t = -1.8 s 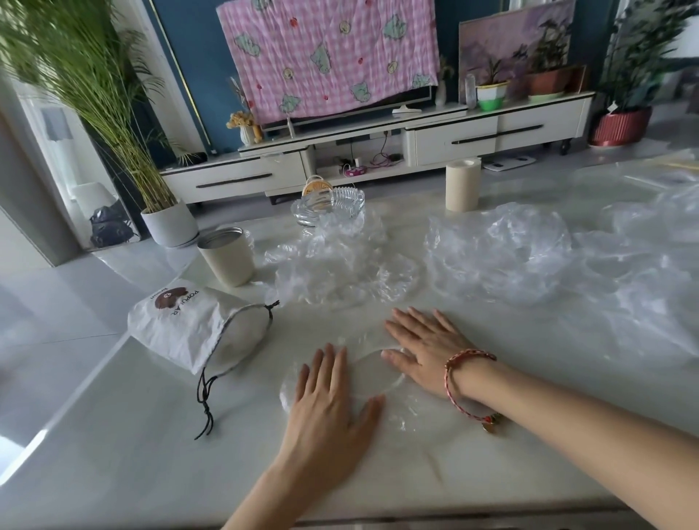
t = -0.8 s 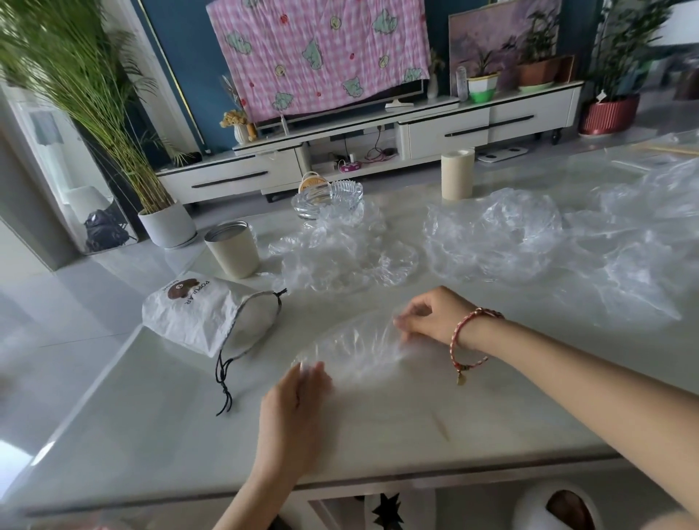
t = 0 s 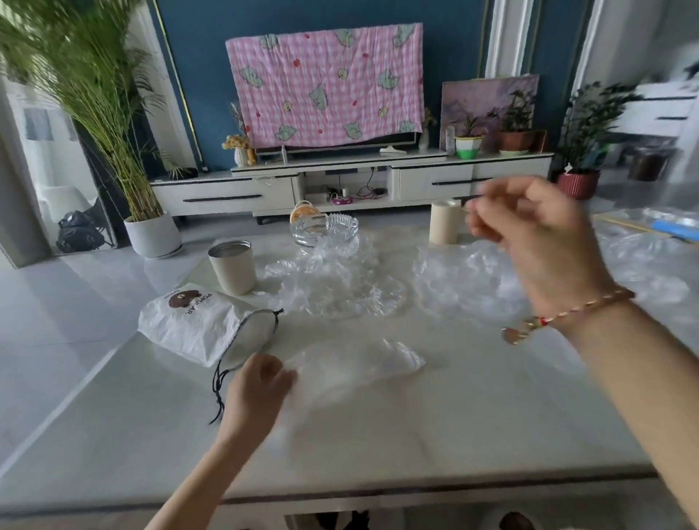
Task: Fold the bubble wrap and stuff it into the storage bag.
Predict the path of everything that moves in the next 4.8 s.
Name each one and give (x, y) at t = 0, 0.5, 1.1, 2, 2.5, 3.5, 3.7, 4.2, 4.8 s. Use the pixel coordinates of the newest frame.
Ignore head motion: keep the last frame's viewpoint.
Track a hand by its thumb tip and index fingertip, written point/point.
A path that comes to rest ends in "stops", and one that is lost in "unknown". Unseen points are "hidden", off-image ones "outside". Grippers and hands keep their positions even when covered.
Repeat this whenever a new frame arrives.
clear plastic wrap piece: (344, 369) (362, 379) (378, 335) (363, 352) (338, 331) (344, 303) (351, 306) (371, 312) (351, 318)
left hand: (290, 368)/(279, 376) (329, 315)/(331, 322) (366, 299)/(363, 300) (346, 286)/(354, 294) (345, 301)/(350, 309) (326, 274)/(320, 299) (331, 276)/(328, 299) (363, 308)/(369, 308) (331, 290)/(340, 298)
right hand: (479, 201)/(479, 192) (338, 289)/(337, 292) (368, 300)/(369, 300) (390, 315)/(371, 313) (380, 324)/(353, 279) (351, 312)/(358, 325) (359, 296)/(358, 296) (367, 306)/(365, 298) (389, 318)/(363, 329)

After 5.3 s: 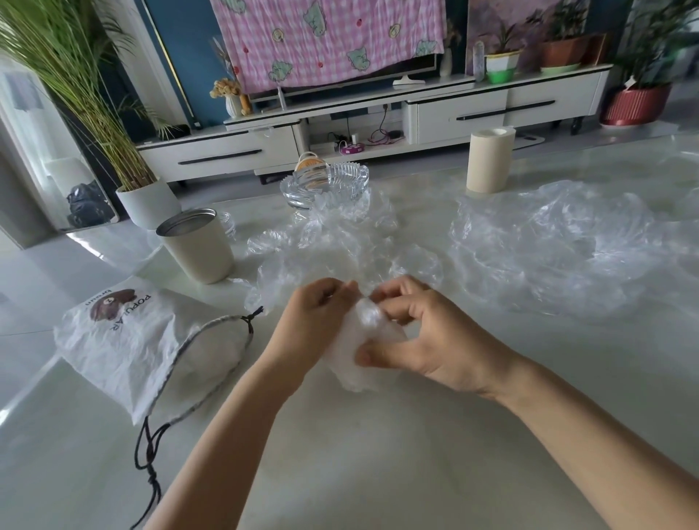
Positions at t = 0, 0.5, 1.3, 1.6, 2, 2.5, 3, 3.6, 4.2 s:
white drawstring bag with bear print: (142, 344) (142, 344) (143, 333) (113, 354) (152, 336) (130, 334) (137, 340) stops
clear plastic wrap piece: (363, 341) (376, 309) (218, 374) hidden hidden hidden hidden hidden hidden
clear plastic wrap piece: hidden hidden hidden hidden hidden (255, 267) (390, 341) (447, 362) (445, 387)
left hand: (353, 282)/(356, 309) (378, 290)/(383, 305) (160, 372)/(143, 315) (152, 384)/(154, 317) (180, 381)/(180, 332) (133, 357)/(126, 306) (377, 279)/(371, 239) (448, 311)/(443, 284) (415, 341)/(419, 331)
right hand: (350, 357)/(359, 344) (372, 300)/(379, 313) (225, 366)/(232, 362) (170, 330)/(196, 294) (226, 318)/(215, 285) (259, 212)/(250, 222) (454, 310)/(442, 290) (478, 300)/(477, 281) (451, 316)/(428, 309)

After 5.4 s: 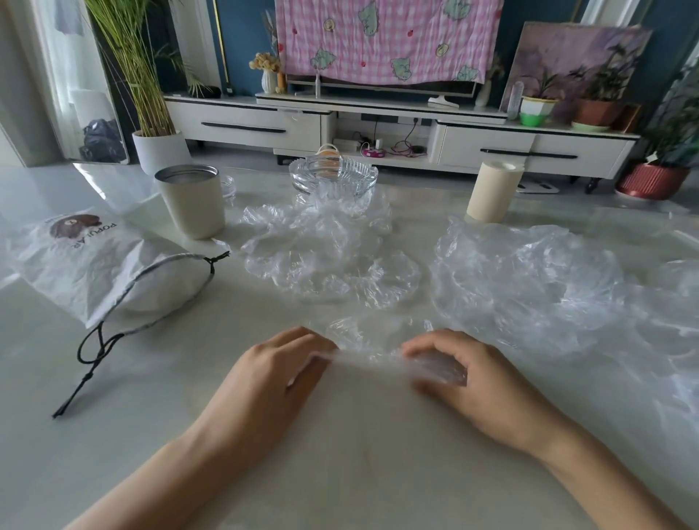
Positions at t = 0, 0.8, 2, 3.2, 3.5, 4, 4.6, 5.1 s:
clear plastic wrap piece: (380, 350) (355, 335) (384, 400) (368, 311) (367, 311) (391, 324) (385, 323) (373, 323)
left hand: (331, 353)/(338, 355) (312, 306)/(273, 321) (367, 307)/(389, 319) (377, 290)/(364, 296) (350, 275)/(345, 305) (359, 308)/(385, 307) (385, 313)/(376, 294) (360, 287)/(384, 319)
right hand: (404, 382)/(395, 353) (430, 303)/(433, 300) (404, 333)/(377, 336) (365, 316)/(372, 348) (362, 320)/(380, 308) (406, 331)/(414, 329) (373, 323)/(376, 321) (369, 313)/(363, 326)

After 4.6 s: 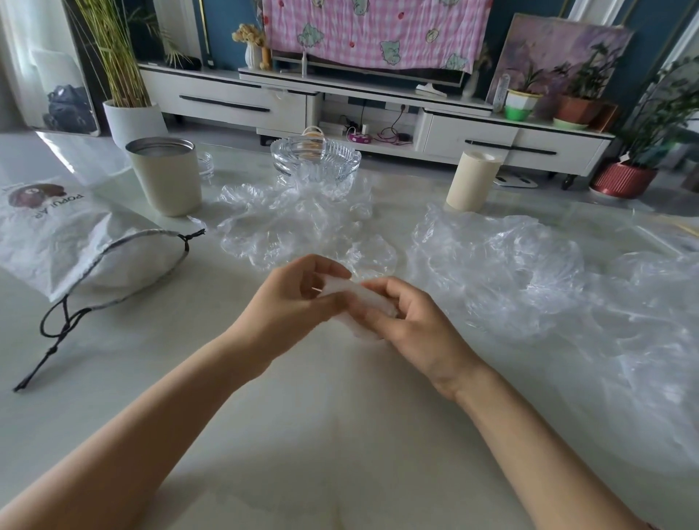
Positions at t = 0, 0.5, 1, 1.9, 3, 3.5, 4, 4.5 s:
white drawstring bag with bear print: (82, 240) (82, 240) (82, 240) (156, 236) (129, 246) stops
clear plastic wrap piece: (358, 303) (346, 302) (340, 297) hidden hidden hidden hidden hidden
clear plastic wrap piece: (366, 255) (366, 255) (366, 255) (366, 255) (353, 305) (355, 312) (361, 315) (386, 405)
left hand: (358, 293)/(350, 275) (335, 268)/(358, 299) (265, 239)/(268, 223) (235, 245)/(264, 228) (321, 309)/(332, 304) (323, 291)/(302, 314) (326, 276)/(305, 297) (360, 297)/(321, 327)
right hand: (346, 302)/(350, 301) (342, 292)/(336, 305) (336, 295)/(352, 304) (242, 248)/(249, 250) (341, 362)/(350, 302) (393, 295)/(408, 332) (413, 294)/(421, 295) (329, 355)/(330, 328)

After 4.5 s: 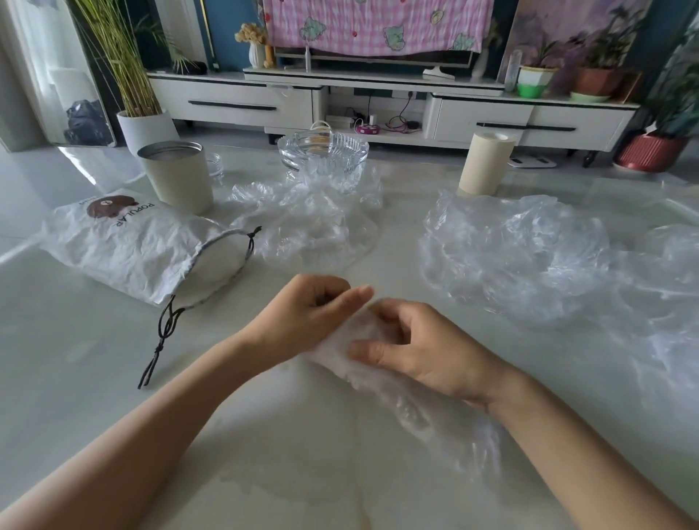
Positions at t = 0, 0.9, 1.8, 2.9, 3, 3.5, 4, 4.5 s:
clear plastic wrap piece: (404, 393) (390, 372) (348, 293) (379, 293) (390, 299) (370, 305) (355, 323) (368, 293)
left hand: (372, 286)/(336, 319) (349, 268)/(359, 284) (345, 281)/(350, 295) (359, 287)/(369, 289) (350, 295)/(369, 288) (362, 285)/(364, 301) (358, 276)/(371, 293) (375, 281)/(373, 282)
right hand: (344, 346)/(344, 319) (392, 302)/(375, 301) (339, 319)/(324, 318) (385, 298)/(385, 283) (401, 299)/(402, 286) (405, 295)/(387, 306) (348, 326)/(351, 328) (372, 287)/(359, 288)

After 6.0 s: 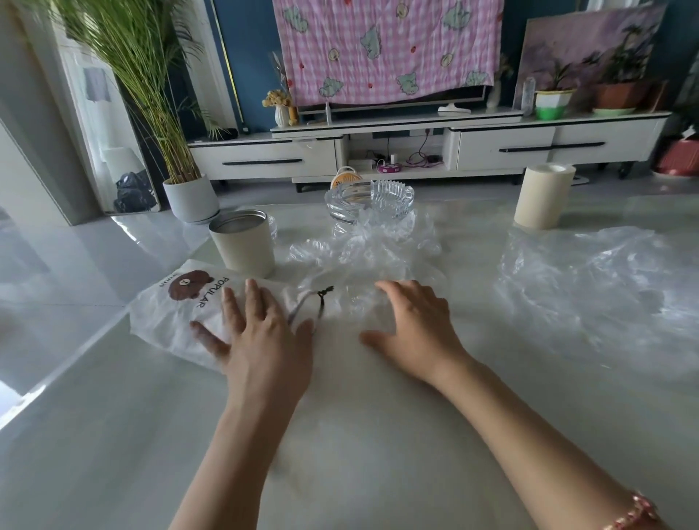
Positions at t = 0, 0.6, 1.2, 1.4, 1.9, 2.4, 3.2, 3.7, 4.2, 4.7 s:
white drawstring bag with bear print: (213, 311) (226, 319) stops
clear plastic wrap piece: (388, 290) (472, 384) (490, 382) (512, 381) (473, 421) (472, 392) (472, 375) (453, 372) (494, 406) (512, 442)
left hand: (298, 310)/(257, 279) (451, 360)/(432, 324) (490, 395)/(490, 387) (499, 387)/(478, 352) (408, 329)/(384, 308) (492, 424)/(451, 327) (443, 370)/(421, 379) (407, 343)/(383, 334) (463, 342)/(435, 377) (448, 336)/(415, 364)
right hand: (359, 328)/(371, 285) (539, 370)/(533, 395) (483, 438)/(478, 388) (516, 361)/(519, 369) (547, 347)/(545, 324) (487, 408)/(465, 338) (515, 416)/(496, 384) (489, 335)/(519, 352) (510, 341)/(503, 313) (535, 461)/(566, 443)

